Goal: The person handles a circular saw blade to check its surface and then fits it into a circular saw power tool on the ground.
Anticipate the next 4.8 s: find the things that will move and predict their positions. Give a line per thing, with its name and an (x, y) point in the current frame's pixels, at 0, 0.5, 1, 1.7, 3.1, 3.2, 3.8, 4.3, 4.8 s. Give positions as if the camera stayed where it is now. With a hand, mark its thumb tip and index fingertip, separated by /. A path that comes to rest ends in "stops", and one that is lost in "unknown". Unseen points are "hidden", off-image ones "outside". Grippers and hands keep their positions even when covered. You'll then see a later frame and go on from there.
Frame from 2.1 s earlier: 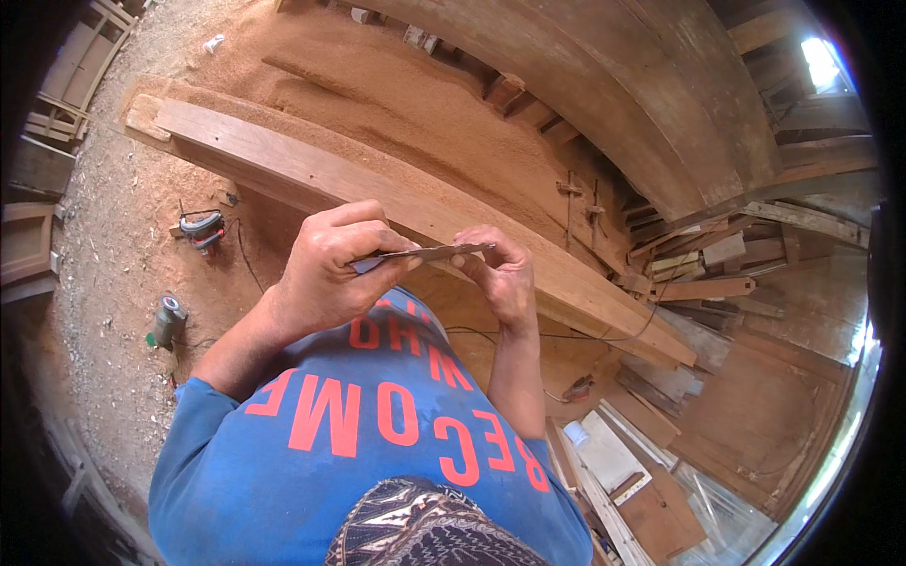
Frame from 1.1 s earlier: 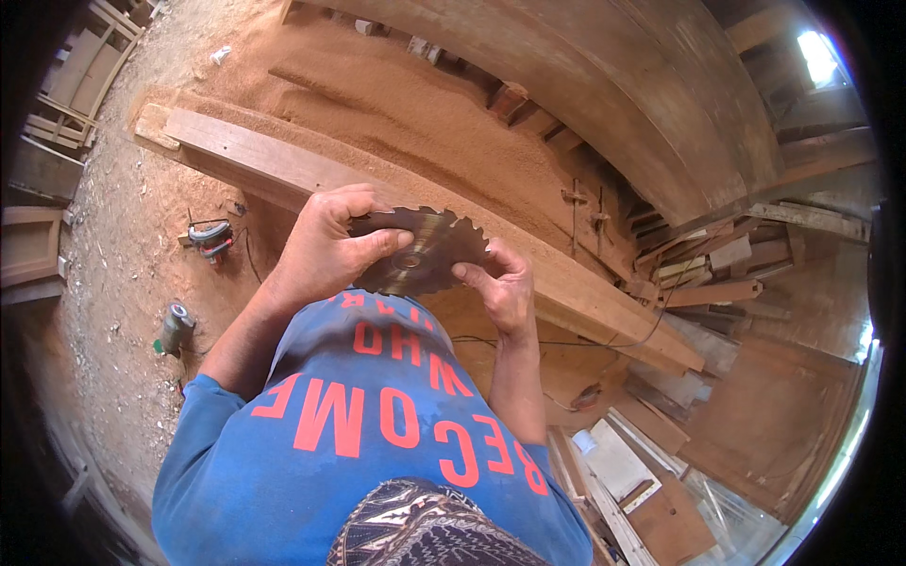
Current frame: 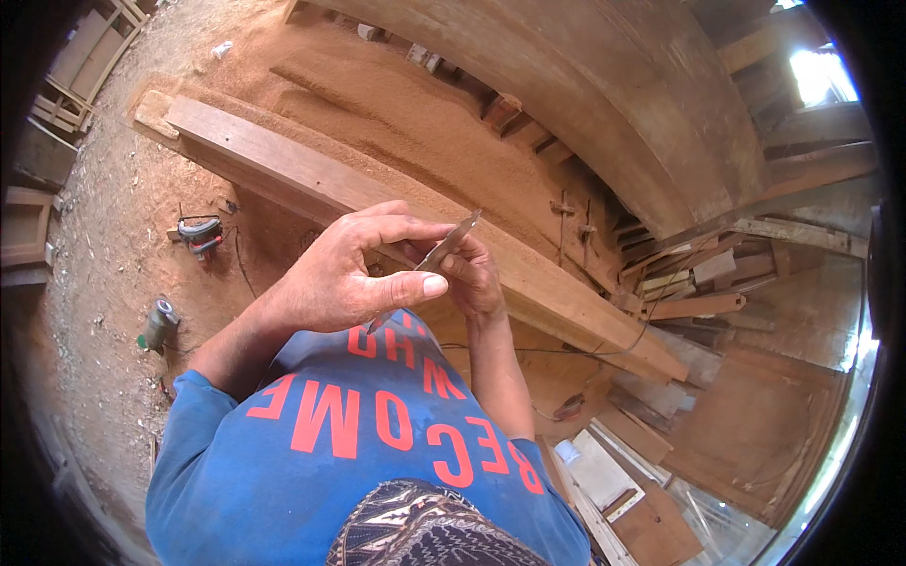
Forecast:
round toothed steel saw blade: (429, 263) (371, 261) (284, 270) (215, 279) (222, 214) (219, 218) (202, 236) (188, 243) (194, 239)
grey and red handheld circular saw: (200, 233) (200, 233) (200, 233) (200, 233) (190, 258) (191, 264) (193, 273) stops
left hand: (437, 289)/(452, 234) (344, 246)/(346, 230) (260, 303)/(255, 295) (201, 371)/(193, 351) (186, 270)/(179, 270) (187, 278)/(180, 277) (190, 287)/(183, 287) stops
right hand: (443, 260)/(431, 235) (410, 258)/(405, 242) (342, 238)/(335, 251) (234, 268)/(235, 266) (233, 202)/(231, 199) (229, 204)/(227, 201) (199, 224)/(198, 227) (186, 230)/(186, 230) (192, 232)/(193, 230)

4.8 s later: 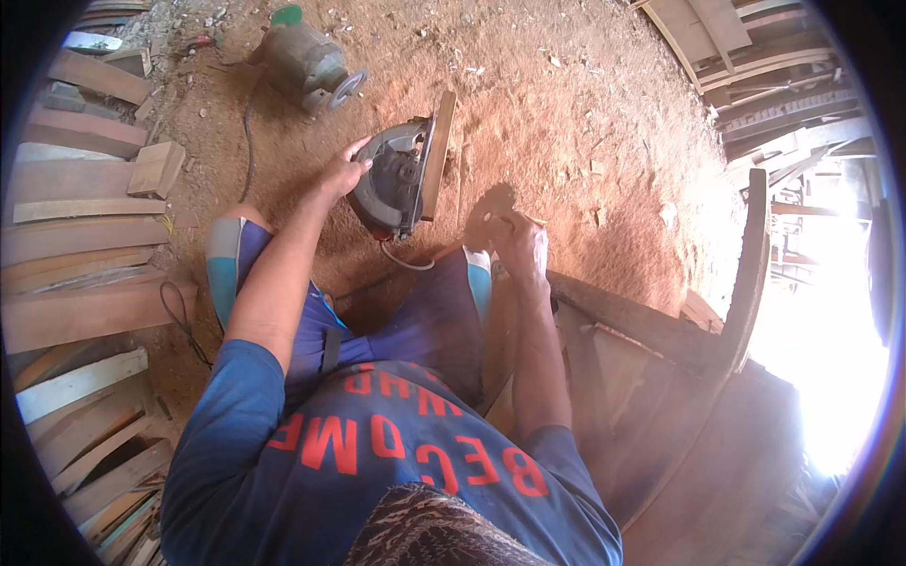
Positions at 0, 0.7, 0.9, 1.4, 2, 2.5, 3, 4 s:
round toothed steel saw blade: (488, 216) (496, 198) (483, 199) (466, 202) (464, 205) (455, 201) (427, 190) (428, 189)
grey and red handheld circular saw: (396, 178) (404, 185) (408, 188) stops
left hand: (370, 160)/(371, 137) (376, 168)/(379, 142) (385, 171)/(389, 144) (383, 171)/(388, 144) (386, 172)/(390, 146) stops
right hand: (507, 221)/(506, 218) (530, 217)/(531, 206) (519, 215)/(519, 205) (505, 211)/(501, 202) (504, 209)/(501, 200) (494, 197)/(489, 187) (466, 179)/(465, 171) (465, 196)/(466, 195)

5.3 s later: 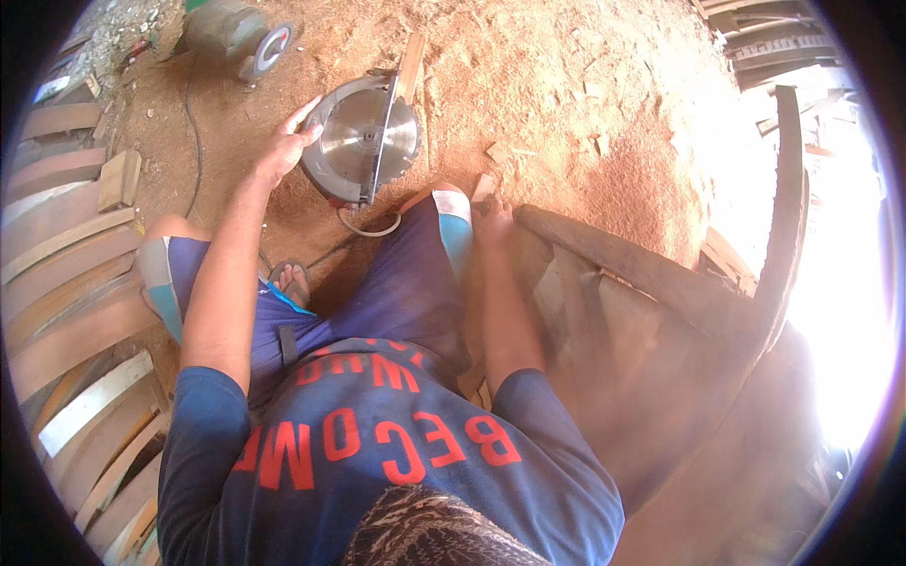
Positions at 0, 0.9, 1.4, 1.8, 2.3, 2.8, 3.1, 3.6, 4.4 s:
round toothed steel saw blade: (368, 137) (376, 133) (379, 135) (377, 136) (380, 133) (395, 129) (376, 134) (392, 132) (385, 125)
grey and red handheld circular saw: (350, 141) (360, 142) (364, 147) (361, 148) (364, 141) (376, 137) (360, 142) (372, 141) (373, 131)
small round metal flange washer: hidden (372, 133) (382, 132) (379, 134) (379, 132) (395, 127) (376, 134) (392, 132) hidden
left hand: (321, 127)/(320, 101) (341, 119)/(342, 90) (347, 118)/(348, 91) (346, 118)/(347, 90) (344, 120)/(345, 91) (345, 118)/(345, 91) (331, 124)/(330, 97) (347, 121)/(347, 93) (354, 113)/(355, 84)
right hand: (473, 209)/(490, 199) (375, 146)/(373, 118) (382, 140)/(387, 118) (384, 141)/(386, 120) (416, 122)/(419, 97) (504, 203)/(508, 205) (485, 183)/(499, 196) (494, 173)/(497, 171) (411, 130)/(405, 128)

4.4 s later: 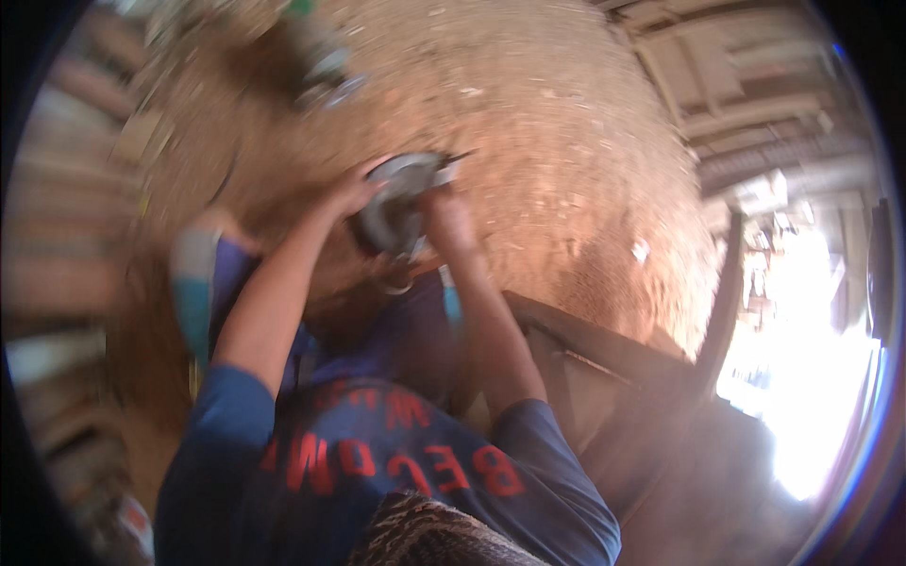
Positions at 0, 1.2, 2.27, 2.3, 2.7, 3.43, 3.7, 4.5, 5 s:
grey and red handheld circular saw: (396, 205) (383, 212) (383, 216) (383, 216) (382, 214) (382, 216) (381, 216) (387, 220) (394, 216)
right hand: (431, 212)/(425, 209) (415, 211)/(401, 200) (412, 211)/(416, 201) (413, 212)/(416, 199) (411, 212)/(415, 198) (411, 209)/(413, 198) (412, 210)/(414, 198) (415, 211)/(419, 195) (417, 207)/(422, 196)

